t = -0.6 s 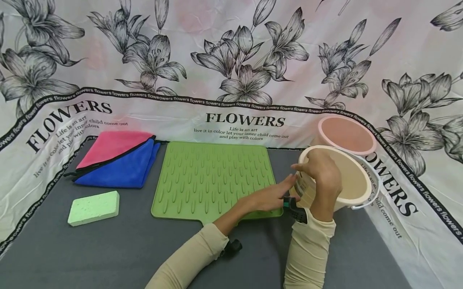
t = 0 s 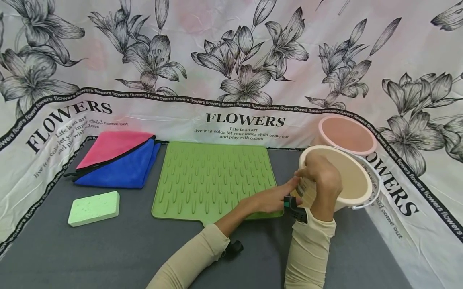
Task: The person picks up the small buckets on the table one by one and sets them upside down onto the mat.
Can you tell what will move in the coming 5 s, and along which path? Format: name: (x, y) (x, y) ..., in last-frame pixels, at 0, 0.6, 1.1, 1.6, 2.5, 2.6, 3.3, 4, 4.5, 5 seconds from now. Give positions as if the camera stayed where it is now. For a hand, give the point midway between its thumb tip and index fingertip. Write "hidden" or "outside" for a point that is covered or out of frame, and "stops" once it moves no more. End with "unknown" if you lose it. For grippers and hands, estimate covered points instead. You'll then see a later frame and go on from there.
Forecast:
cream plastic bucket: (333, 179) (332, 179) (331, 178) (319, 170) (277, 136) (278, 135) (269, 127) (270, 121) (252, 131) (225, 109)
left hand: (304, 185) (304, 185) (302, 188) (298, 183) (270, 165) (271, 165) (266, 163) (252, 153) (222, 144) (197, 132)
right hand: (302, 175) (304, 176) (307, 171) (292, 167) (260, 135) (263, 133) (261, 130) (266, 127) (269, 133) (281, 129)

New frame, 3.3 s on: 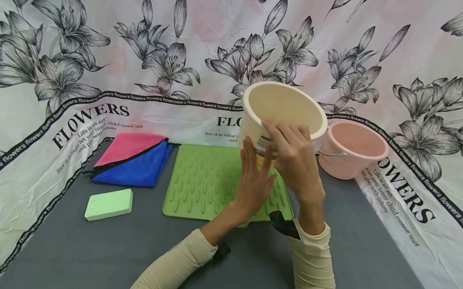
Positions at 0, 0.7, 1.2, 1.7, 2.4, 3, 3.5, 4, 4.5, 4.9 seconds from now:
cream plastic bucket: (280, 125) (281, 119) (264, 127) (239, 106) (236, 100) (237, 93) (241, 89) (245, 103) (252, 111) (249, 110)
left hand: (276, 163) (262, 153) (233, 143) (211, 130) (209, 121) (207, 120) (214, 116) (226, 126) (232, 131) (221, 123)
right hand: (272, 129) (277, 126) (280, 130) (292, 126) (269, 125) (267, 124) (270, 122) (286, 113) (293, 117) (279, 123)

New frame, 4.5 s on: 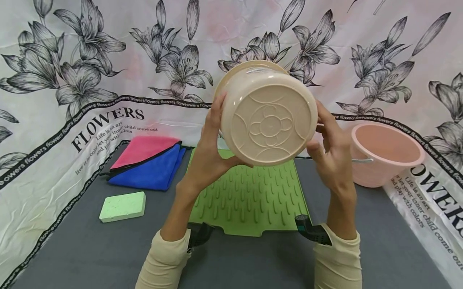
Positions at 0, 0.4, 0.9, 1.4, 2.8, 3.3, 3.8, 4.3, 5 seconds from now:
cream plastic bucket: (265, 113) (261, 112) (254, 125) (233, 144) (212, 162) stops
left hand: (244, 134) (232, 127) (227, 120) (213, 121) (203, 152) (207, 144) stops
right hand: (312, 120) (295, 127) (286, 124) (259, 130) (229, 152) (233, 153) (233, 153) (243, 151) (268, 143)

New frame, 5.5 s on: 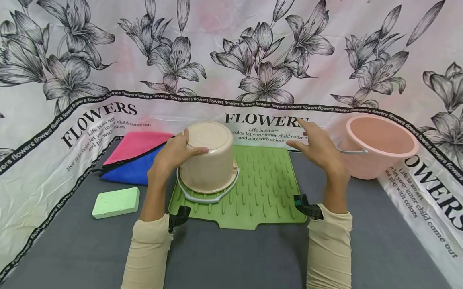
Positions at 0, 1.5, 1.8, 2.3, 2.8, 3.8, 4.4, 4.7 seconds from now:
pink plastic bucket: (375, 146) (375, 147) (376, 148) (374, 154) (366, 161) (358, 168) (342, 172) (339, 173)
right hand: (295, 129) (359, 148) (366, 149) (362, 146) (347, 152) (347, 174) (335, 181) (332, 178)

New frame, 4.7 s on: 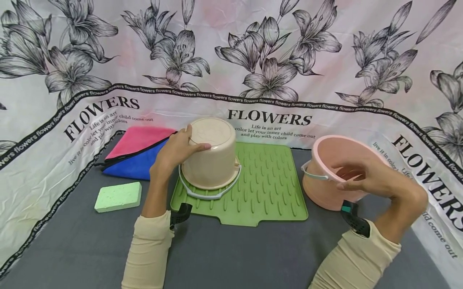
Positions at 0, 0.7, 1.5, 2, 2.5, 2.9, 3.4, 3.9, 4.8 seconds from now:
pink plastic bucket: (343, 173) (343, 172) (335, 151) (323, 143) (307, 129) (298, 119) (291, 105) (277, 97) (292, 108)
left hand: (203, 134) (203, 133) (205, 134) (253, 148) (282, 151) (280, 146) (270, 134) (257, 124) (256, 124)
right hand: (335, 178) (345, 186) (349, 162) (333, 140) (306, 130) (291, 131) (281, 132) (332, 112) (324, 144)

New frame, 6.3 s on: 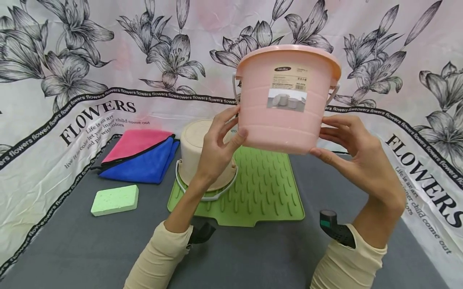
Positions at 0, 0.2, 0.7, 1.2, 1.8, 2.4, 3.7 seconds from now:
pink plastic bucket: (285, 99) (286, 98) (285, 106) (282, 117) (281, 134) (278, 149) (272, 164)
left hand: (246, 118) (244, 119) (250, 119) (249, 123) (254, 127) (257, 135) (261, 151)
right hand: (320, 138) (322, 137) (327, 132) (322, 131) (313, 129) (304, 135) (290, 151)

